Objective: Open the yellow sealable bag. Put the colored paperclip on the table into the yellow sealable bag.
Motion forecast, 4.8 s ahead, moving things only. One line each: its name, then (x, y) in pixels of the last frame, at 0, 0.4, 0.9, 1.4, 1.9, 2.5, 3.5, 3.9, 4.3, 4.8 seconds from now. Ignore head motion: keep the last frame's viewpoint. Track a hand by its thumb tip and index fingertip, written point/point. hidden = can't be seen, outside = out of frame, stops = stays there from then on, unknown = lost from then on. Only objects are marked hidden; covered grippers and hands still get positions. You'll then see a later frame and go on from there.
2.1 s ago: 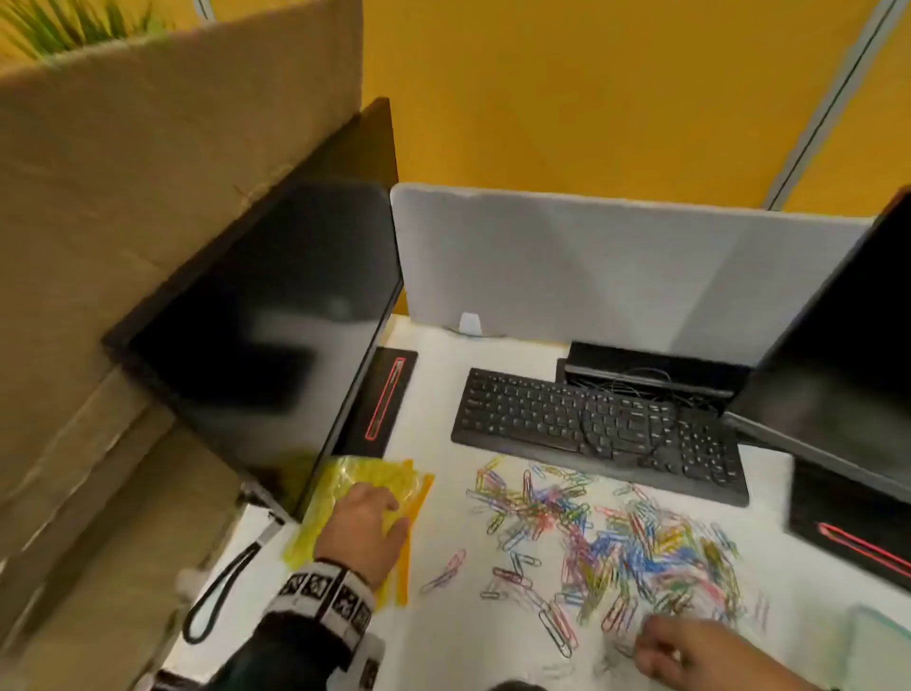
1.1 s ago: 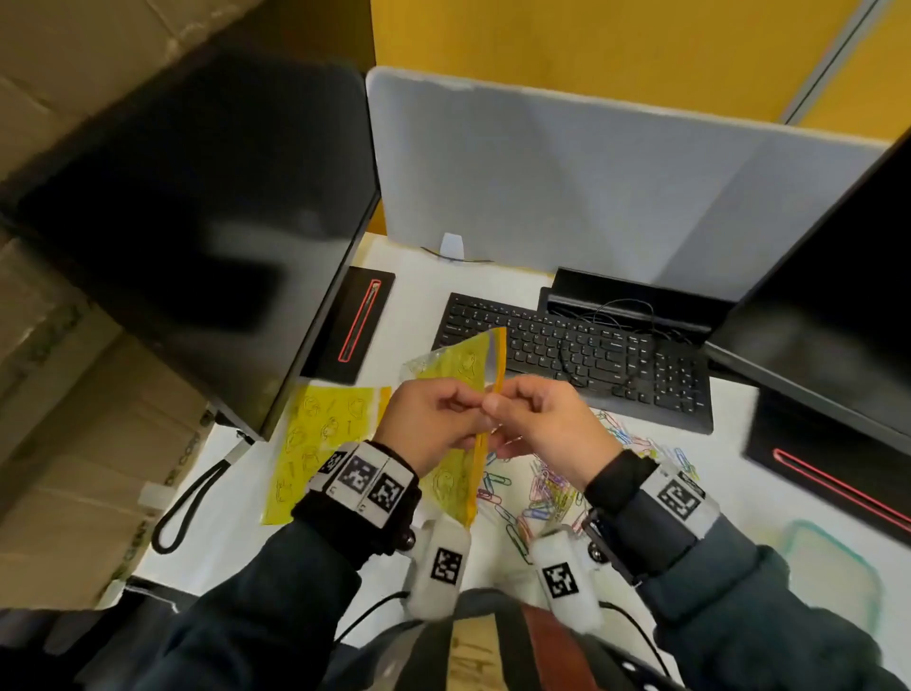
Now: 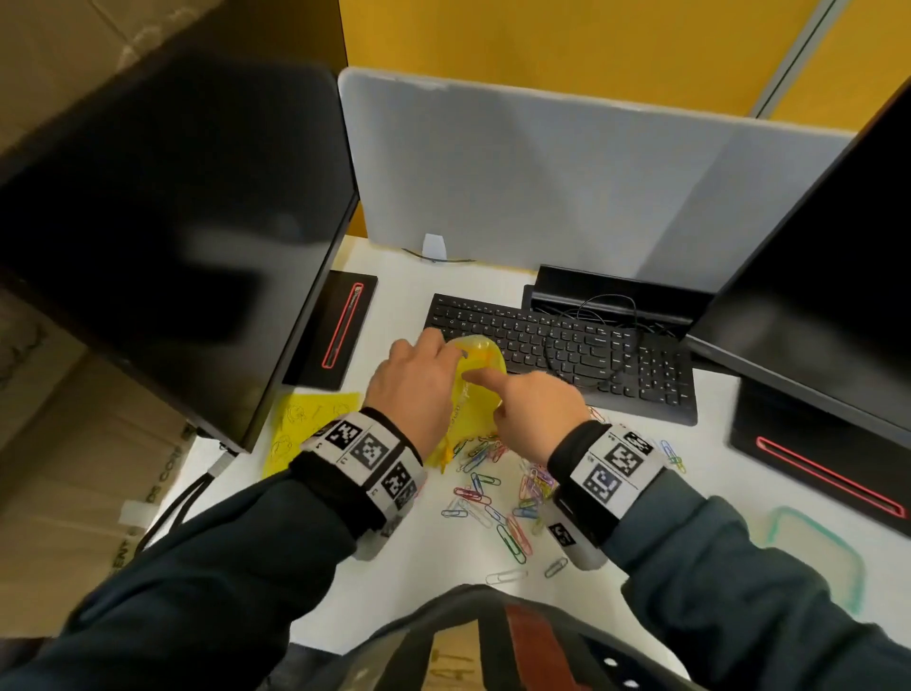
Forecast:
yellow sealable bag: (470, 396) (492, 415) (417, 375) (420, 453) (444, 465) (473, 442) (486, 461) (524, 494) (582, 499) (590, 503)
pile of colored paperclips: (524, 482) (524, 482) (524, 482) (578, 475) (623, 482) (617, 479) (565, 513) stops
left hand: (433, 380)/(456, 355) (479, 424)/(482, 397) (394, 380)/(386, 383) (399, 460)/(391, 463) (423, 468)/(417, 469) (453, 445)/(444, 447) (466, 464)/(457, 464) (495, 502)/(501, 492) (342, 559)/(319, 521) (486, 509)/(489, 495)
right hand: (502, 397)/(457, 365) (562, 403)/(537, 413) (462, 501)/(422, 476) (511, 538)/(472, 511) (530, 470)/(519, 472) (542, 487)/(537, 436) (541, 415)/(530, 404) (544, 449)/(541, 426) (606, 465)/(590, 447) (615, 466)/(604, 443)

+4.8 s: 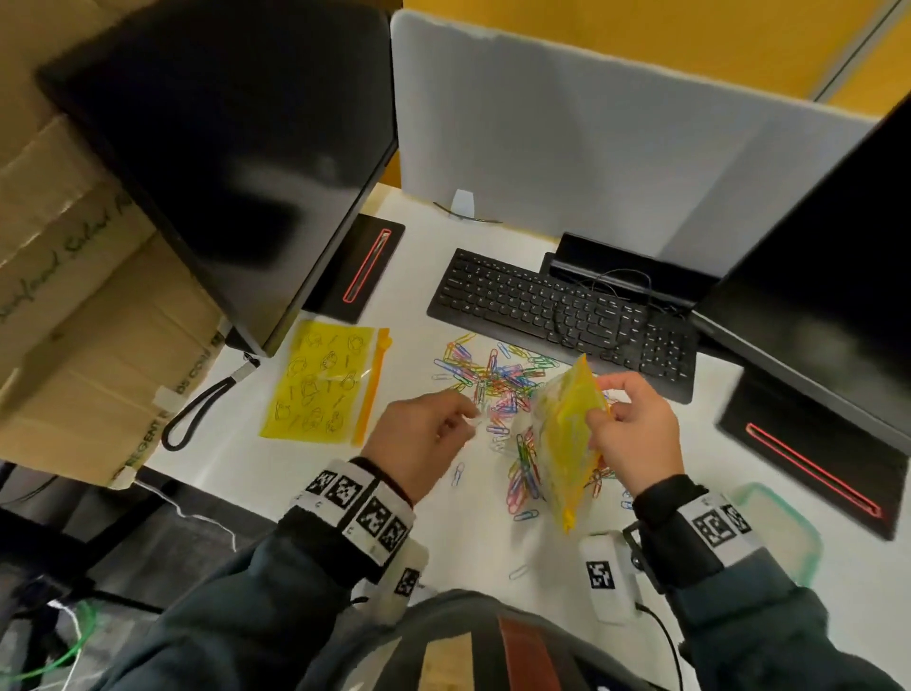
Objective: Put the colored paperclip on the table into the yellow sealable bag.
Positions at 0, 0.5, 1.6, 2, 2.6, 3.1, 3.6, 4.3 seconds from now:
yellow sealable bag: (567, 442) (551, 421) (459, 403) (470, 416) (492, 414) (468, 391) (466, 404) (470, 417)
pile of colored paperclips: (515, 406) (515, 406) (515, 406) (586, 423) (630, 436) (630, 436) (593, 443) (590, 432)
left hand: (470, 428)/(474, 417) (506, 418)/(522, 413) (449, 430)/(440, 426) (455, 434)/(447, 429) (484, 430)/(472, 422) (456, 407)/(447, 403) (455, 417)/(444, 412) (459, 427)/(449, 420)
right hand: (596, 413)/(589, 389) (582, 393)/(575, 374) (529, 491)/(512, 473) (537, 468)/(532, 464) (522, 359)/(521, 360) (542, 493)/(512, 481) (515, 549)/(507, 494) (528, 495)/(511, 479)

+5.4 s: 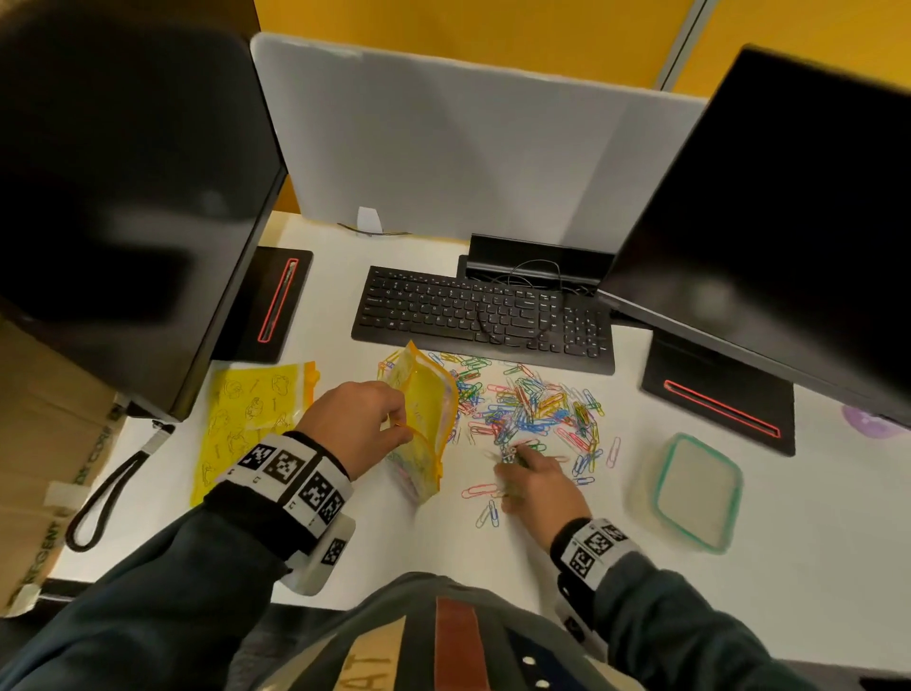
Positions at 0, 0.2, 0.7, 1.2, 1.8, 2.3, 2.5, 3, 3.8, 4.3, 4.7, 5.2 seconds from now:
yellow sealable bag: (423, 419) (427, 418) (431, 431) (431, 428) (437, 424) (438, 417) (439, 422) (440, 424) (452, 424) (451, 428) (439, 429) (439, 426)
pile of colored paperclips: (530, 410) (530, 408) (528, 409) (529, 406) (499, 417) (527, 414) (527, 412) (530, 407) (531, 409) (530, 409) (522, 407) (492, 414)
left hand: (414, 427)/(401, 425) (418, 426)/(403, 422) (426, 433)/(413, 429) (429, 429)/(414, 426) (434, 427)/(419, 423) (433, 422)/(418, 420) (434, 426)/(420, 424) (434, 428)/(420, 426) (447, 424)/(432, 422) (446, 428)/(431, 424) (433, 431)/(418, 427) (434, 428)/(420, 425)
right hand: (508, 497)/(495, 469) (508, 476)/(496, 464) (513, 445)/(489, 431) (510, 453)/(495, 432) (485, 369)/(480, 369) (494, 521)/(539, 457) (493, 496)/(500, 455) (508, 451)/(503, 448) (564, 464)/(595, 426) (493, 477)/(508, 445) (496, 475)/(482, 462) (498, 411)/(491, 396)

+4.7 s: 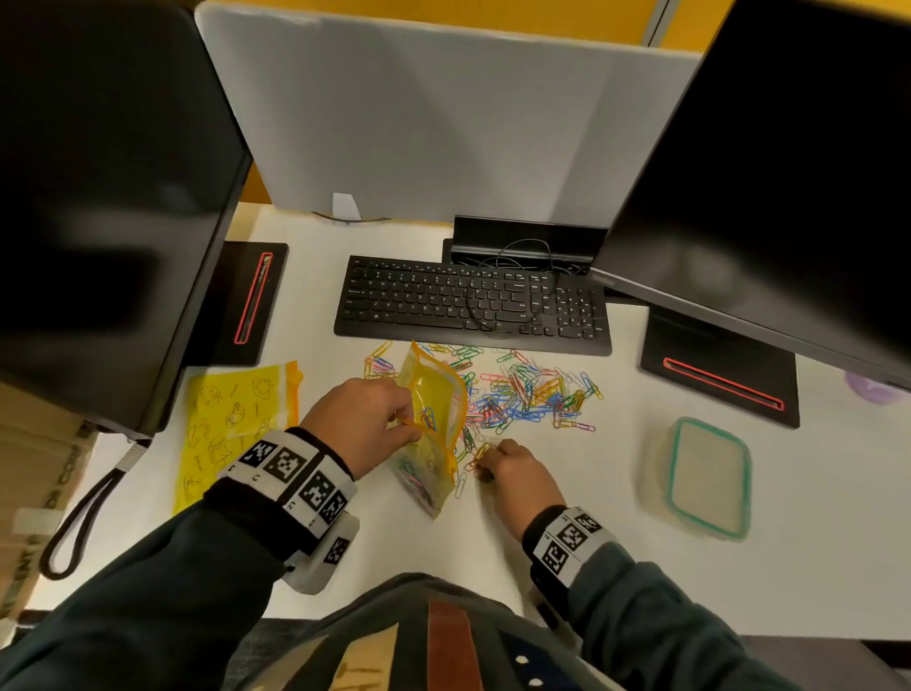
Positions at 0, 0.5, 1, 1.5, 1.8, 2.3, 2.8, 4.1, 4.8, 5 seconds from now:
pile of colored paperclips: (518, 396) (487, 408) (507, 401) (503, 404) (502, 408) (492, 430) (485, 412) (482, 437) (470, 413) (469, 405)
left hand: (424, 430)/(408, 427) (424, 426)/(410, 425) (418, 426)/(404, 424) (430, 426)/(415, 424) (431, 422)/(417, 420) (436, 423)/(422, 420) (415, 429)/(402, 429) (413, 434)/(399, 434) (404, 437)/(390, 434) (407, 435)/(390, 432)
right hand: (494, 468)/(479, 455) (492, 404)/(484, 389) (514, 469)/(559, 394) (532, 435)/(519, 428) (530, 414)/(529, 408) (468, 380)/(465, 369) (498, 422)/(520, 370) (540, 524)/(545, 444) (491, 443)/(481, 426) (496, 431)/(485, 425)

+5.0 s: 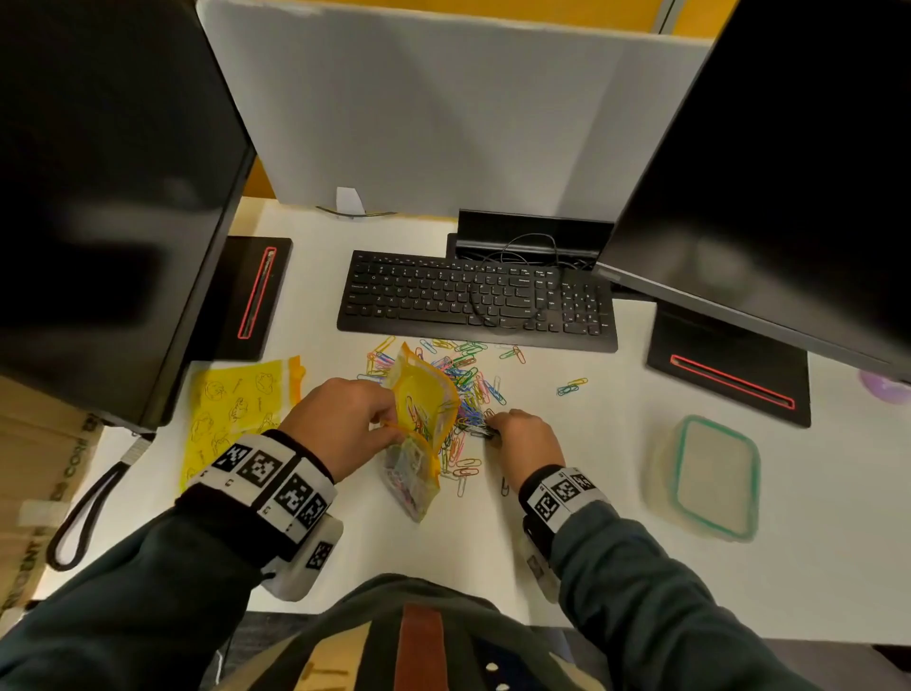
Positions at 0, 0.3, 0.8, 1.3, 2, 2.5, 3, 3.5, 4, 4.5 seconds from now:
yellow sealable bag: (420, 429) (428, 421) (437, 409) (417, 420) (423, 437) (422, 439) (426, 441) (430, 445) (426, 441) (415, 438)
pile of colored paperclips: (470, 402) (479, 407) (466, 413) (466, 413) (478, 400) (479, 427) (469, 428) (469, 428) (469, 428) (459, 393)
left hand: (407, 431)/(391, 428) (413, 422)/(401, 422) (426, 411)/(416, 407) (401, 423)/(388, 423) (409, 439)/(395, 435) (407, 439)/(393, 436) (411, 441)/(396, 439) (420, 443)/(408, 439) (413, 440)/(397, 440) (399, 439)/(387, 437)
right hand: (498, 428)/(488, 422) (526, 415)/(510, 406) (458, 389)/(451, 357) (552, 418)/(544, 403) (491, 487)/(478, 477) (510, 420)/(490, 411) (506, 431)/(497, 405) (463, 410)/(453, 396) (520, 490)/(525, 446) (462, 492)/(462, 441)

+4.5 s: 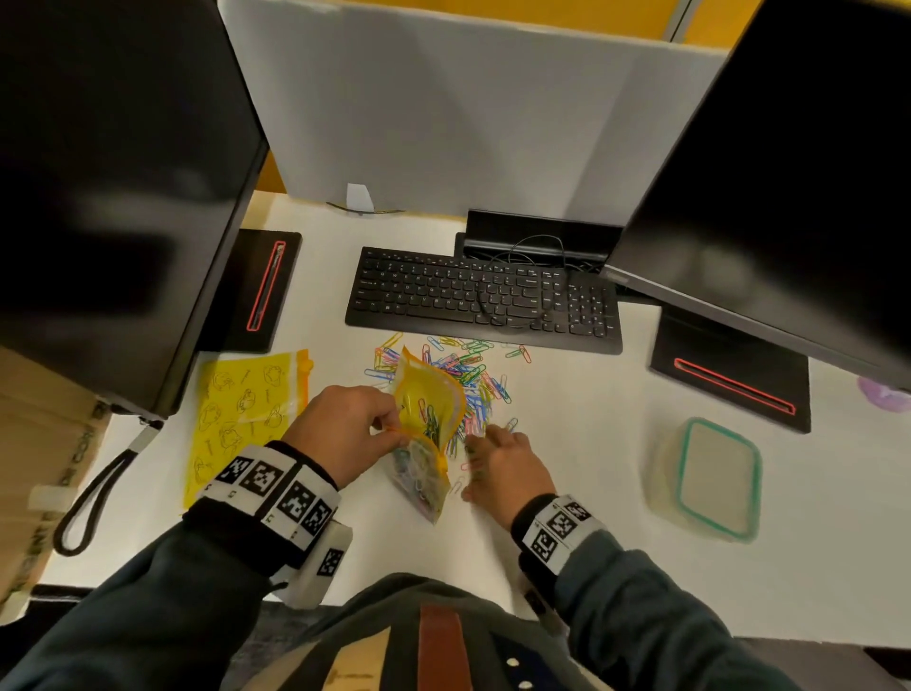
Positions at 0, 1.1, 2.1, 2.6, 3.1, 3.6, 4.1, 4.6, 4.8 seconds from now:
yellow sealable bag: (426, 432) (418, 430) (423, 426) (422, 424) (408, 423) stops
pile of colored paperclips: (474, 388) (470, 391) (470, 391) (470, 391) (459, 393) (455, 389) stops
left hand: (409, 432)/(397, 430) (403, 431)/(389, 428) (408, 426)/(396, 423) (406, 421)/(394, 420) (392, 424)/(378, 423) stops
right hand: (468, 488)/(468, 437) (477, 357)/(484, 329) (508, 398)/(496, 394) (498, 435)/(515, 391) (475, 467)/(484, 418) (483, 412)/(480, 408) (495, 415)/(490, 418) (435, 390)/(427, 347) (500, 451)/(495, 420)

